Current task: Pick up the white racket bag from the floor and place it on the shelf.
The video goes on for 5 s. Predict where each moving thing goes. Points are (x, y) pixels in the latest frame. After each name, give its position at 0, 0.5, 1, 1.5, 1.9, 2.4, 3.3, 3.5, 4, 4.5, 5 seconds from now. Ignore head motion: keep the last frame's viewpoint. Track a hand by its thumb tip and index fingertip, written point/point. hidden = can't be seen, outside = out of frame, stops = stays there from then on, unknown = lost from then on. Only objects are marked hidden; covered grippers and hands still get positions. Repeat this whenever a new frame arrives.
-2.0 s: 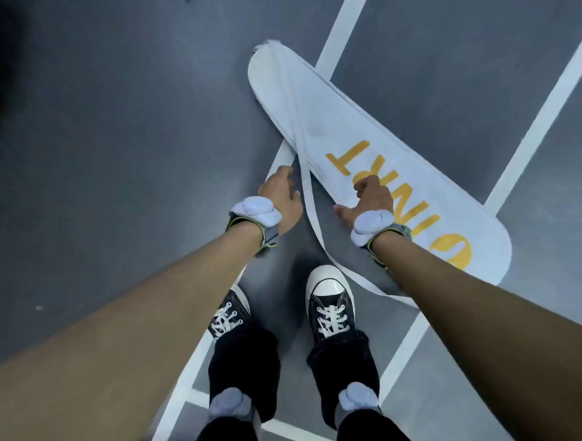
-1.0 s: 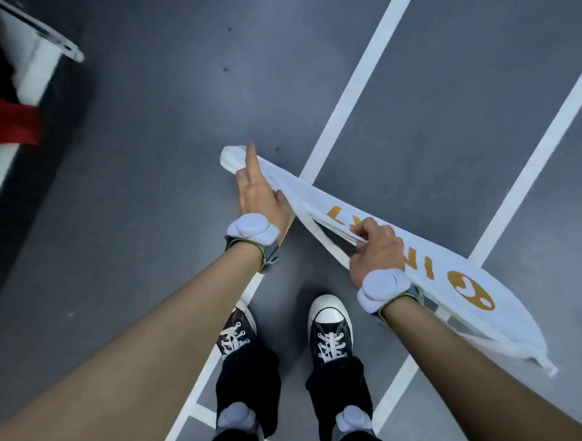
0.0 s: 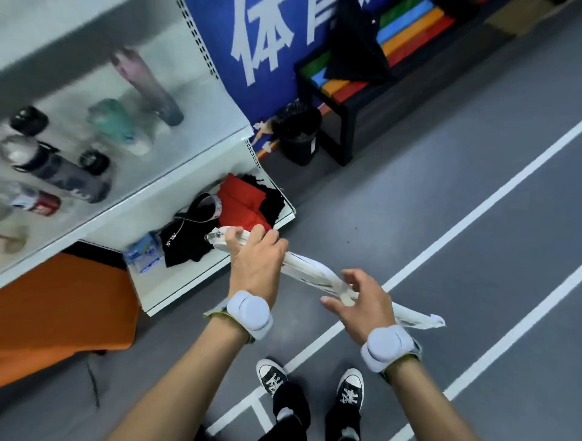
white racket bag: (323, 277) outside outside outside outside outside outside outside outside outside outside
left hand: (259, 268)/(277, 259) outside outside outside outside outside outside unknown
right hand: (323, 298)/(338, 276) (203, 209)/(209, 173) outside outside outside outside outside outside outside outside outside

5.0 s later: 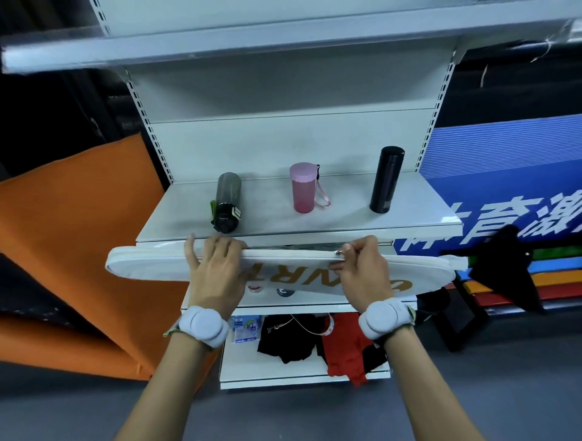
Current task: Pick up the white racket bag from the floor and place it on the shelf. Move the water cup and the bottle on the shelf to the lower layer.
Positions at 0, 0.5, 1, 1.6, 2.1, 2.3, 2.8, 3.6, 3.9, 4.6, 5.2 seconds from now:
white racket bag: (286, 270) (289, 278) (301, 267) (378, 272) (472, 247) (489, 226) (501, 224) (459, 163) (413, 145) (350, 166) (342, 176)
black thermos bottle: (387, 180) (387, 180) (387, 180) (387, 180) (387, 180) (387, 180) (387, 180) (378, 173) (346, 177) (281, 196) (280, 193)
left hand: (246, 271)/(240, 250) (269, 270)/(284, 259) (269, 269)/(288, 249) (355, 278)/(371, 267) (455, 235)/(463, 231) (473, 196)/(485, 179) (407, 162)/(397, 126) (391, 158)/(385, 135) (357, 161)/(346, 137) (290, 181)/(273, 163) (289, 179)/(272, 163)
right hand: (346, 244)/(349, 249) (375, 245)/(377, 246) (468, 260)/(474, 265) (447, 283)/(426, 256) (502, 270)/(486, 248) (519, 257)/(506, 236) (514, 232)/(510, 211) (455, 156)/(447, 141) (401, 135)/(386, 128) (321, 171)/(307, 163) (337, 195)/(331, 182)

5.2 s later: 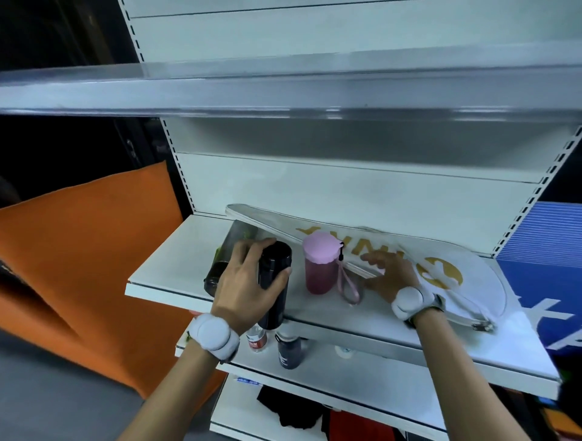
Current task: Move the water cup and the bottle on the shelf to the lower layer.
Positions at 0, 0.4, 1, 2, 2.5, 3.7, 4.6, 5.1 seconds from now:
white racket bag: (377, 257) (373, 262) (363, 262) stops
black thermos bottle: (274, 285) (295, 299) (393, 371) (419, 388) (419, 389) (415, 383) stops
pink cup with strap: (321, 262) (321, 262) (321, 262) (321, 262) (321, 262) (315, 261) (331, 349) (367, 391)
gray bottle with black lid: (228, 256) (228, 256) (228, 256) (228, 256) (228, 256) (225, 258) (279, 350) (324, 377)
left hand: (288, 270)/(273, 241) (312, 287)/(298, 254) (405, 366)/(390, 325) (372, 341)/(367, 322) (368, 340)/(365, 324) (229, 282)/(206, 266) (298, 345)/(266, 311) (344, 380)/(320, 348)
right hand: (365, 282)/(361, 261) (369, 289)/(367, 279) (375, 407)/(384, 363) (402, 396)/(418, 392) (398, 394)/(418, 404) (296, 264)/(326, 248) (309, 366)/(341, 327) (353, 401)/(377, 378)

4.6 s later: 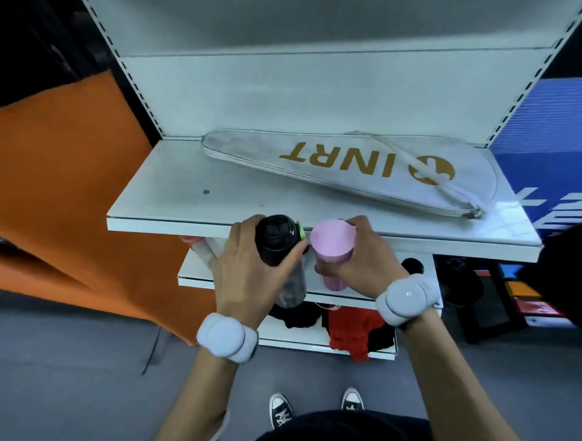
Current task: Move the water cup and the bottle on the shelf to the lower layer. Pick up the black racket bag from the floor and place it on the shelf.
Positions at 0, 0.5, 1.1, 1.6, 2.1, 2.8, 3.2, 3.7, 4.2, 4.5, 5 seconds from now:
pink cup with strap: (333, 252) (366, 286) (369, 277) stops
gray bottle with black lid: (283, 257) (327, 279) (329, 270) (324, 272) (328, 267) stops
left hand: (305, 243)/(266, 217) (346, 277)/(321, 253) (345, 267)/(326, 249) (340, 264)/(319, 251) (309, 317)/(298, 314) outside outside outside outside outside outside
right hand: (317, 264)/(344, 226) (355, 294)/(375, 273) (360, 284)/(380, 272) (358, 286)/(382, 271) (333, 318)/(345, 314) outside outside outside outside outside outside

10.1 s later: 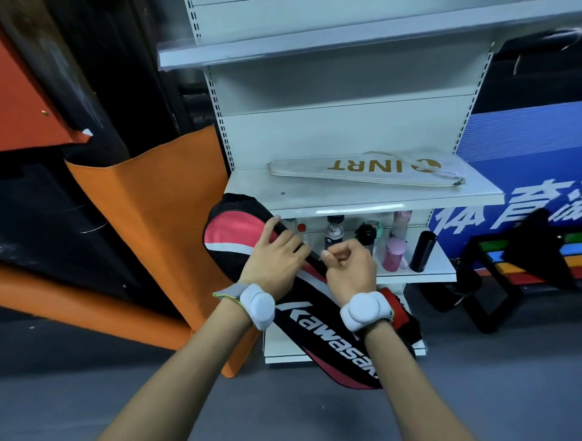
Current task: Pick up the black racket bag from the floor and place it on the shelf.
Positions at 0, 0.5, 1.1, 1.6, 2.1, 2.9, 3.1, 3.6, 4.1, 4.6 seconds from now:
black and pink Kawasaki racket bag: (305, 300) (303, 295) (305, 296) (281, 267) (281, 253) (349, 233) (345, 221) (347, 169) (360, 141) (360, 158)
left hand: (290, 259)/(300, 247) (279, 243)/(283, 242) (312, 274)/(325, 249) (283, 261)/(307, 240) (261, 229)/(277, 207) (307, 216)/(316, 198) (317, 202)/(328, 185) (318, 143)/(311, 133) (328, 148)/(314, 129) (344, 160)/(333, 158)
right hand: (326, 251)/(329, 253) (363, 266)/(367, 271) (341, 249)/(342, 249) (398, 257)/(394, 258) (461, 268)/(457, 271) (444, 222)/(492, 195) (407, 193)/(426, 174) (388, 132)/(393, 136) (386, 101)/(390, 103) (375, 133)/(380, 127)

